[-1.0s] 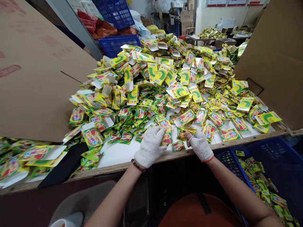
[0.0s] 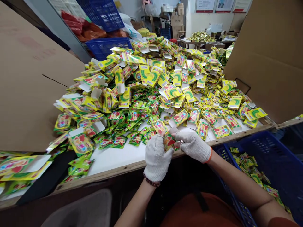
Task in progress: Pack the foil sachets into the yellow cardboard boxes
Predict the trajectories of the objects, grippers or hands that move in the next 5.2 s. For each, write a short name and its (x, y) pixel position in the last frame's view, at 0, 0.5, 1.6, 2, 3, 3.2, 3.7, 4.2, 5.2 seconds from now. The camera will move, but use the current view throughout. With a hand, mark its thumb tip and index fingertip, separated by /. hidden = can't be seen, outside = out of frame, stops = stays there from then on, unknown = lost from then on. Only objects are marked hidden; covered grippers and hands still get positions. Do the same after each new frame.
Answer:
bunch of foil sachets: hidden hidden hidden hidden hidden hidden (153, 142) (163, 136) (173, 141)
left hand: (172, 144)/(165, 134) (174, 140)/(167, 131) (172, 139)/(168, 128) (172, 143)/(171, 134) (150, 137)/(149, 133) (152, 137)/(151, 134) (157, 138)/(152, 132) (161, 134)/(157, 137) (171, 136)/(171, 135)
right hand: (175, 141)/(169, 140) (179, 135)/(179, 129) (173, 134)/(172, 134) (176, 137)/(171, 139) (227, 120)/(210, 123) (175, 144)/(176, 142) (204, 103)/(200, 103) (201, 109)/(201, 108) (179, 137)/(171, 135)

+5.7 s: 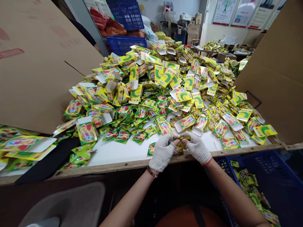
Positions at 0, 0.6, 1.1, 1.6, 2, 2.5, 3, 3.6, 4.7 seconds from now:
yellow cardboard box: (165, 128) (170, 135) (172, 143) (176, 144) (177, 143) (176, 139) (176, 144) (176, 140) (176, 147)
bunch of foil sachets: (179, 144) (187, 136) (183, 143) (185, 142) (185, 142) (183, 137) hidden hidden hidden
left hand: (177, 139)/(177, 138) (167, 139)/(169, 129) (176, 148)/(169, 135) (176, 148)/(173, 138) (175, 146)/(173, 138) (175, 143)/(170, 135) (176, 142)/(176, 134) (173, 147)/(173, 136) (171, 140)/(170, 138)
right hand: (183, 140)/(180, 137) (189, 132)/(188, 132) (183, 139)/(183, 141) (184, 138)/(184, 140) (183, 141)/(179, 142) (182, 137)/(181, 137) (180, 138)/(179, 142) (181, 138)/(181, 139) (175, 138)/(174, 138)

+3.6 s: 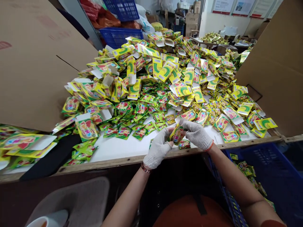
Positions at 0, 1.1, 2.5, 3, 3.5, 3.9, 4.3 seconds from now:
yellow cardboard box: (178, 134) (177, 141) hidden hidden hidden hidden hidden
green foil sachet: (184, 144) hidden (189, 143) (184, 140) (193, 133) (190, 138) (187, 135)
bunch of foil sachets: hidden hidden hidden hidden (176, 129) (182, 134) (182, 133)
left hand: (174, 141)/(174, 130) (172, 134)/(171, 133) (171, 117)/(168, 115) unknown
right hand: (182, 132)/(182, 134) (176, 132)/(175, 133) (190, 133)/(192, 134) (184, 147)/(185, 142) (190, 132)/(192, 132) (188, 135)/(189, 138) (186, 132)/(189, 135)

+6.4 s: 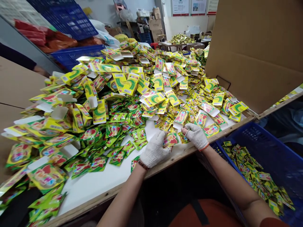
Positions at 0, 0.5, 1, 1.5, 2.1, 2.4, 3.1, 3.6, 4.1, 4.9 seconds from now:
yellow cardboard box: (172, 139) (170, 139) (169, 138) (162, 149) (162, 151) (161, 153) (174, 141) hidden hidden hidden
left hand: (171, 144)/(169, 135) (172, 145)/(167, 136) (168, 143)/(166, 131) (163, 145)/(155, 139) (157, 145)/(154, 140) (155, 145)/(157, 145) (147, 140)/(148, 136) (140, 133)/(138, 131) (153, 136)/(153, 136) (159, 139)/(160, 138)
right hand: (181, 128)/(187, 134) (174, 131)/(175, 132) (175, 135)/(172, 135) (168, 138)/(166, 134) (162, 142)/(160, 139) (159, 143)/(160, 142) (181, 129)/(175, 131) (166, 131)/(165, 125) (166, 130)/(166, 133) (170, 133)/(169, 135)

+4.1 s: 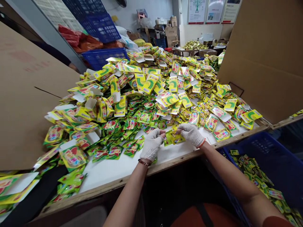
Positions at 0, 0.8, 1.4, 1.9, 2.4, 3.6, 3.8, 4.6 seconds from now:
yellow cardboard box: (194, 119) (194, 119) (194, 119) (193, 128) (192, 139) (176, 144) stops
bunch of foil sachets: (172, 136) (177, 136) (180, 146) (179, 133) hidden (189, 141) (186, 137) (183, 135)
left hand: (166, 134)/(165, 133) (172, 136)/(172, 136) (180, 143)/(177, 142) (176, 137)/(175, 137) (181, 135)/(190, 126) (174, 148)/(172, 136) (176, 147)/(171, 136) (172, 147)/(170, 136)
right hand: (178, 130)/(178, 133) (181, 132)/(180, 134) (179, 136)/(177, 136) (192, 121)/(193, 119) (190, 130)/(187, 130) (186, 137)/(186, 138) (182, 133)/(183, 134) (181, 137)/(182, 137)

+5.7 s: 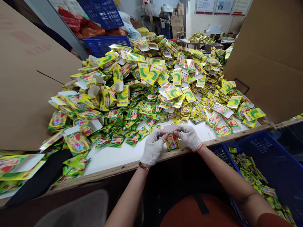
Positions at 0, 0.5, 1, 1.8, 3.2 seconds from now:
left hand: (169, 134)/(166, 134) (167, 131)/(166, 132) (167, 139)/(168, 138) (157, 127)/(155, 125) (171, 134)/(169, 132)
right hand: (174, 132)/(173, 132) (172, 130)/(172, 131) (173, 137)/(172, 138) (190, 118)/(188, 116) (176, 135)/(176, 131)

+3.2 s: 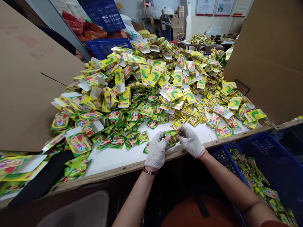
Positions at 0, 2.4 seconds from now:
yellow cardboard box: (174, 95) (175, 115)
bunch of foil sachets: (171, 137) (181, 128)
left hand: (172, 136)/(170, 133) (166, 122)/(171, 123)
right hand: (176, 136)/(177, 132) (181, 126)/(176, 121)

